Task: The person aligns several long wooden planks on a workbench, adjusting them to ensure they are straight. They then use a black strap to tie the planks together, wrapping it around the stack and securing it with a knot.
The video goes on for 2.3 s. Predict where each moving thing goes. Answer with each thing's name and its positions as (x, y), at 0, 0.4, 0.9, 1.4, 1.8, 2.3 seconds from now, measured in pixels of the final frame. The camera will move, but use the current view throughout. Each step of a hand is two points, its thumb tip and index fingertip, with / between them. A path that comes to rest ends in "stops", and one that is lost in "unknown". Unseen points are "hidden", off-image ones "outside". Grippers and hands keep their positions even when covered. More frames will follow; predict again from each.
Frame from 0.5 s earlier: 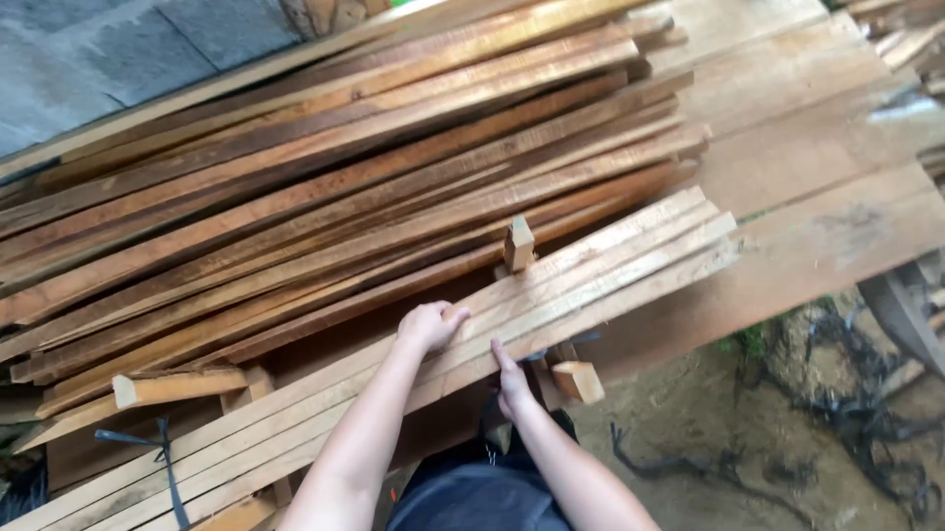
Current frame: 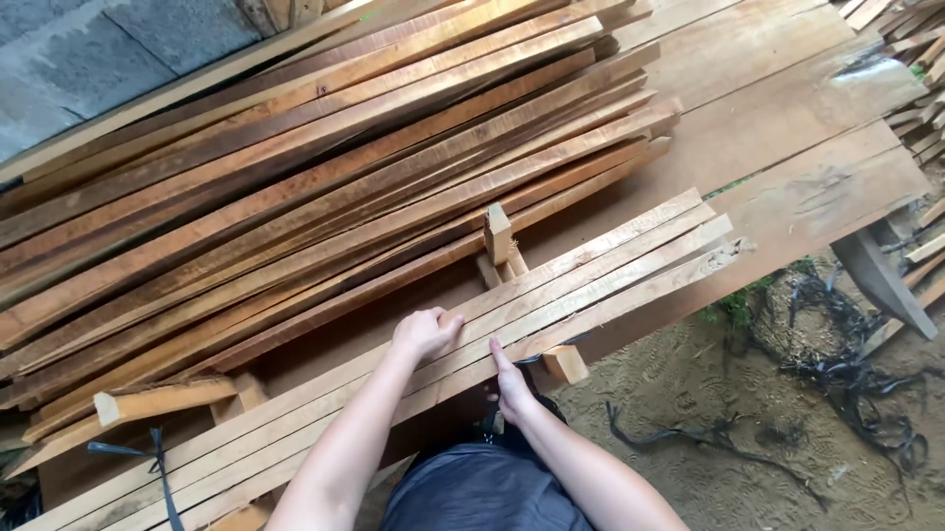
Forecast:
black strap: (532, 358) (532, 358) (507, 354) (514, 312) (539, 326) (539, 326)
left hand: (458, 319)/(448, 322) (476, 309)/(465, 308) (474, 311)/(463, 310) (478, 312)/(464, 312) (475, 307)/(467, 317) (476, 310)/(467, 322)
right hand: (489, 334)/(488, 360) (488, 355)/(487, 386) (473, 356)/(461, 353) (486, 351)/(488, 380) (501, 336)/(505, 369) (500, 337)/(507, 364)

